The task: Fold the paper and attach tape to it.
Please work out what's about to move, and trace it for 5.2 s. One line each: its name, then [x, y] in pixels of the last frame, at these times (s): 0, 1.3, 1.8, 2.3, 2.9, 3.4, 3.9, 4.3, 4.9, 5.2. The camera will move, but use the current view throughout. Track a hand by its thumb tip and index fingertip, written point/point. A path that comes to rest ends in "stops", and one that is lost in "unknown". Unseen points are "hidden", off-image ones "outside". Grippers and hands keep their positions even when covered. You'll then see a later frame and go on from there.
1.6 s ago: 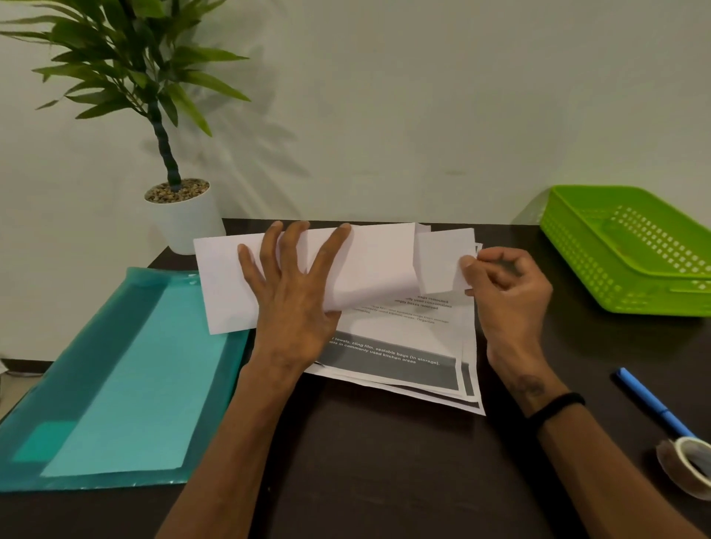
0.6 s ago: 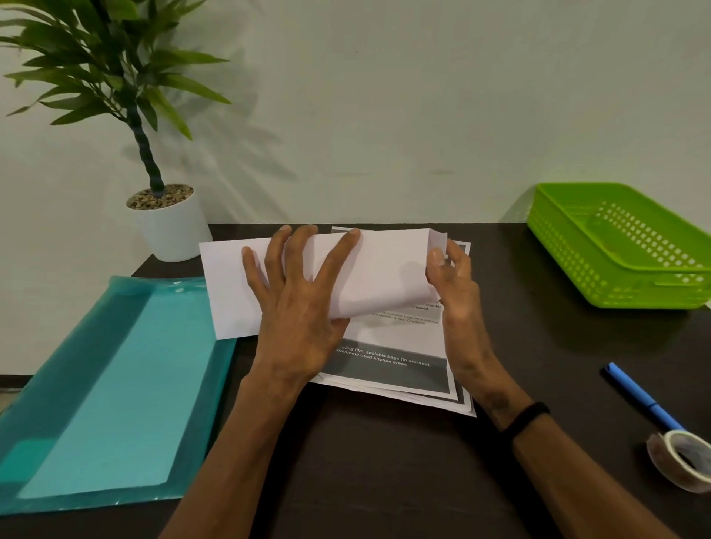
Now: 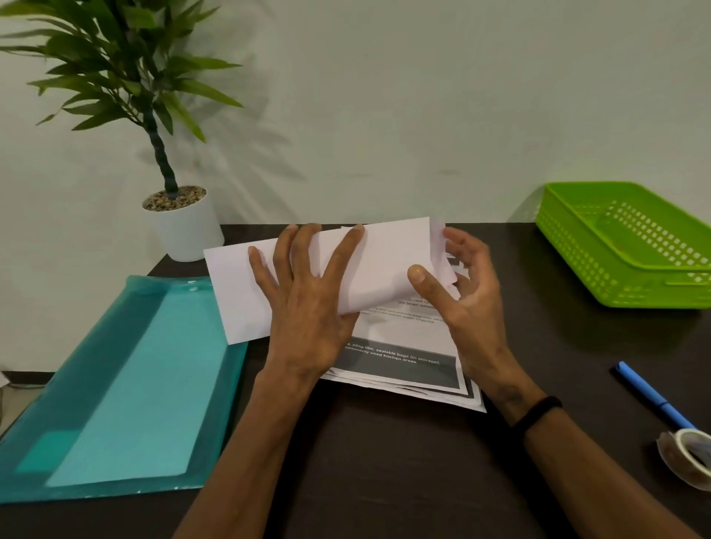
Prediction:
white envelope: [328, 278] [454, 436] [421, 457] [426, 454] [426, 435] [428, 391] hidden hidden hidden hidden
left hand: [359, 303]/[344, 226] [385, 298]/[383, 278] [387, 305]/[394, 304] [392, 316]/[386, 302] [368, 313]/[378, 293] [337, 282]/[341, 259] [288, 353]/[293, 317] [347, 473]/[382, 449] outside/[414, 454] outside/[422, 486]
right hand: [410, 272]/[444, 233] [424, 305]/[419, 292] [415, 317]/[409, 308] [401, 320]/[413, 301] [427, 303]/[426, 282] [423, 316]/[411, 292] [537, 393]/[503, 378] outside/[470, 526] outside [690, 483]/outside

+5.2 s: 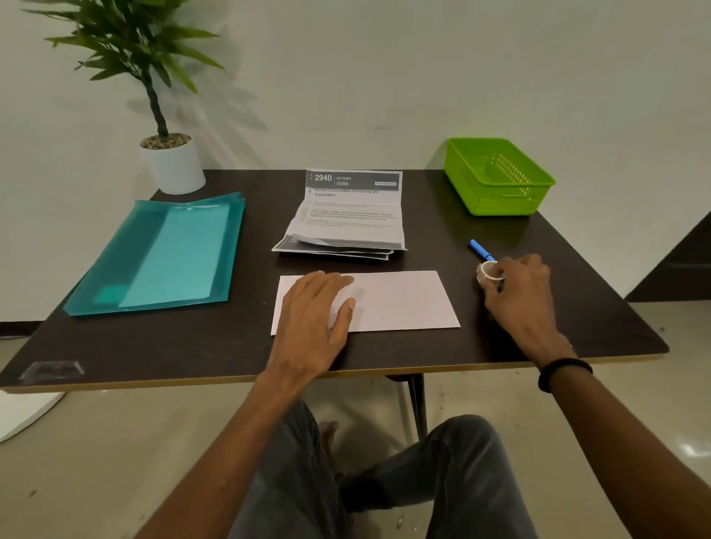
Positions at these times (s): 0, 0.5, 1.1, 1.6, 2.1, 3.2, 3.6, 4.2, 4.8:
small tape roll: [489, 275] [381, 284] [380, 304] [362, 294] [274, 276] stops
small orange patterned tape piece: hidden hidden hidden [383, 298] [430, 283] [425, 290] [418, 293] [425, 298] [434, 273]
left hand: [351, 301]/[347, 281] [389, 291]/[379, 257] [394, 316]/[391, 276] [375, 307]/[371, 271] [280, 289]/[286, 258] [425, 286]/[424, 282] [406, 277]/[420, 258] [419, 277]/[443, 249] [424, 281]/[419, 274]
right hand: [483, 280]/[496, 272] [401, 296]/[393, 287] [394, 299]/[393, 295] [388, 296]/[389, 295] [431, 282]/[433, 278] [428, 284]/[433, 276] [435, 294]/[441, 283] [431, 303]/[427, 294] [440, 270]/[435, 262]

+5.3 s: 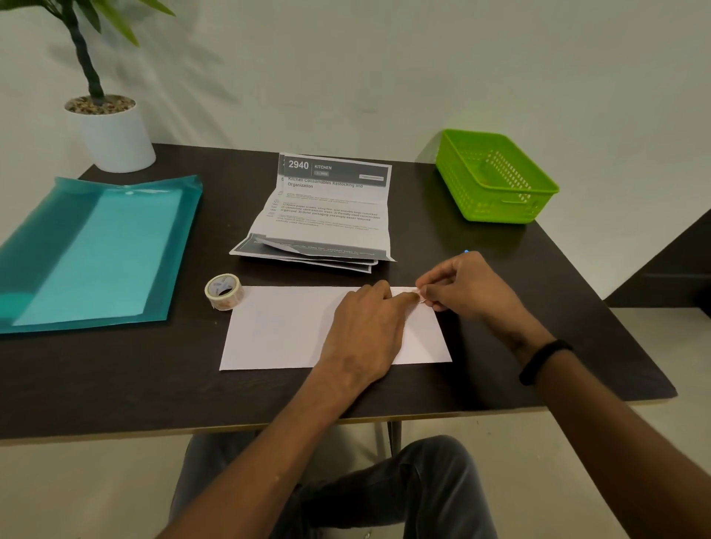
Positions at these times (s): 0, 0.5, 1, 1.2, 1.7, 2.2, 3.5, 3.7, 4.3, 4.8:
white envelope: [330, 327] [330, 327] [330, 327] [330, 327] [330, 327] [330, 327] [330, 327] [337, 336] [339, 360] [374, 402]
small orange patterned tape piece: [423, 293] [417, 293] [419, 292] [418, 292] [422, 298] [424, 298] [412, 296] [411, 290] [398, 284] [395, 287]
left hand: [406, 305]/[416, 278] [411, 304]/[420, 283] [410, 310]/[417, 290] [410, 307]/[418, 284] [404, 310]/[413, 275] [404, 310]/[414, 280] [308, 334]/[285, 286] [306, 347]/[275, 277] [312, 356]/[268, 330] [339, 369]/[330, 372]
right hand: [426, 291]/[421, 290] [424, 280]/[419, 287] [421, 289]/[430, 278] [416, 293]/[428, 278] [424, 298]/[416, 290] [433, 316]/[425, 298] [398, 316]/[420, 280] [402, 311]/[433, 278] [422, 316]/[437, 294] [432, 325]/[447, 301]

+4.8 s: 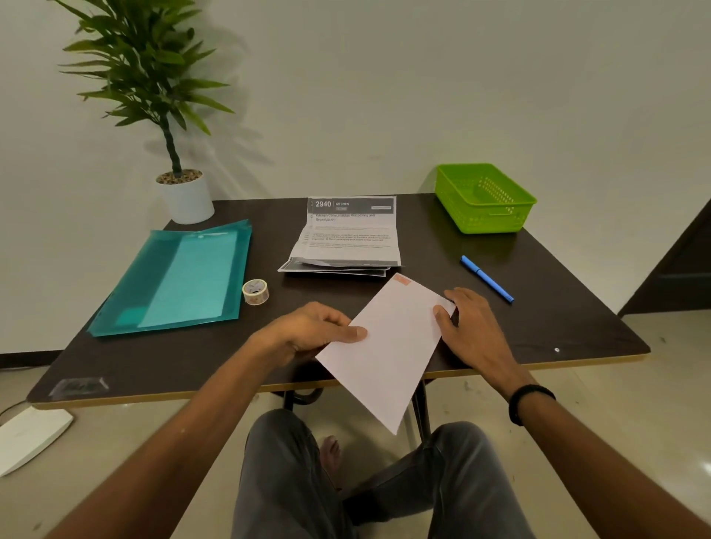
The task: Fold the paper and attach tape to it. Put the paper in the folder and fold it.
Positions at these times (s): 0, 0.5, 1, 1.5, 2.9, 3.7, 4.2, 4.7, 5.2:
white envelope: [389, 345] [439, 309] [485, 244] [505, 180] [495, 199] stops
small orange patterned tape piece: [402, 279] [434, 228] [452, 172] [469, 144] hidden hidden hidden hidden hidden
white envelope: [193, 278] [193, 278] [193, 278] [193, 278] [193, 278] [193, 278] [201, 282] [209, 248] [210, 261]
left hand: [364, 336]/[358, 342] [418, 303]/[411, 302] [464, 300]/[451, 255] [490, 219]/[472, 193] [330, 193]/[326, 193] [219, 269]/[204, 261] [220, 273]/[188, 240] [214, 291]/[185, 253] [210, 300]/[187, 262]
right hand: [435, 309]/[447, 292] [475, 330]/[480, 329] [519, 313]/[524, 301] [540, 219]/[539, 211] [392, 178]/[392, 175] [224, 242]/[225, 248] [216, 230]/[219, 231] [226, 190]/[222, 195] [226, 228]/[222, 214]

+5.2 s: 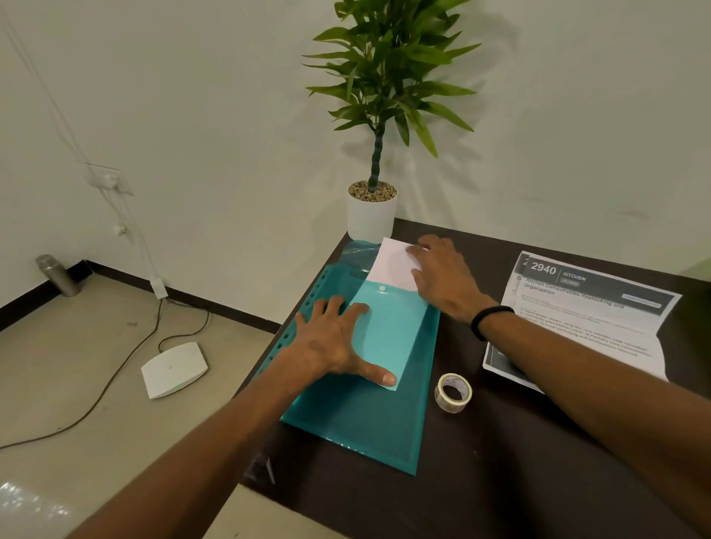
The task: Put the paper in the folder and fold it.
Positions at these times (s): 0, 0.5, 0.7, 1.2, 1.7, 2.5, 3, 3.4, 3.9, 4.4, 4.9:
white envelope: [389, 311] [389, 311] [389, 313] [394, 294] [478, 181] [695, 509] outside outside stops
left hand: [389, 376]/[366, 306] [390, 375]/[365, 306] [390, 373]/[365, 305] [390, 375]/[365, 305] [403, 356]/[365, 295] outside outside outside outside outside outside
right hand: [413, 271]/[412, 250] [418, 271]/[418, 252] [416, 270]/[416, 253] [434, 232]/[429, 235] [550, 137]/[548, 127] outside outside outside outside outside outside

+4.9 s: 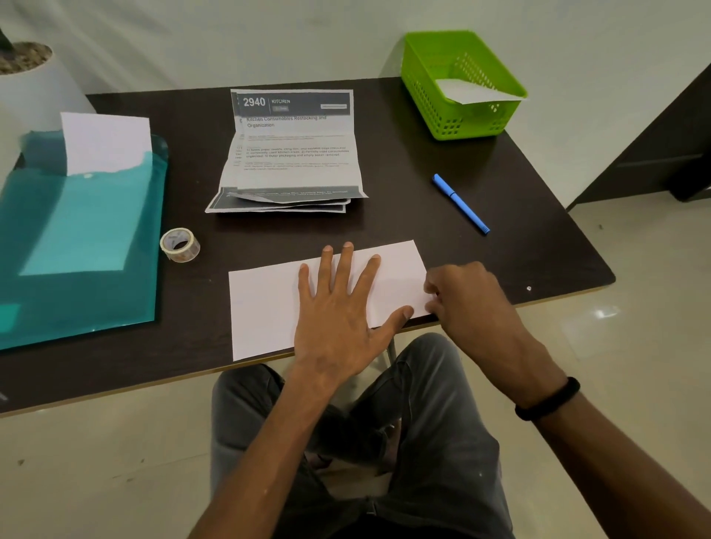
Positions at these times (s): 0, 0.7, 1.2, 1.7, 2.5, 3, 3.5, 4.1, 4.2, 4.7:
white envelope: [331, 299] [331, 299] [326, 333] [408, 319] [452, 392] [454, 366] [437, 352] [403, 385] [402, 379] [358, 341]
left hand: [406, 307]/[372, 252] [406, 308]/[373, 253] [401, 323]/[341, 258] [405, 264]/[382, 205] [442, 276]/[414, 232] [385, 304]/[380, 238] [360, 293]/[358, 252] [339, 265]/[335, 255] [329, 258]/[324, 249] [307, 232]/[295, 223]
right hand: [427, 303]/[428, 290] [410, 266]/[407, 228] [413, 332]/[441, 303] [444, 272]/[445, 258] [465, 274]/[453, 266] [487, 249]/[488, 235] [487, 258]/[474, 246] [413, 303]/[429, 243] [408, 306]/[431, 241] [388, 248]/[392, 245]

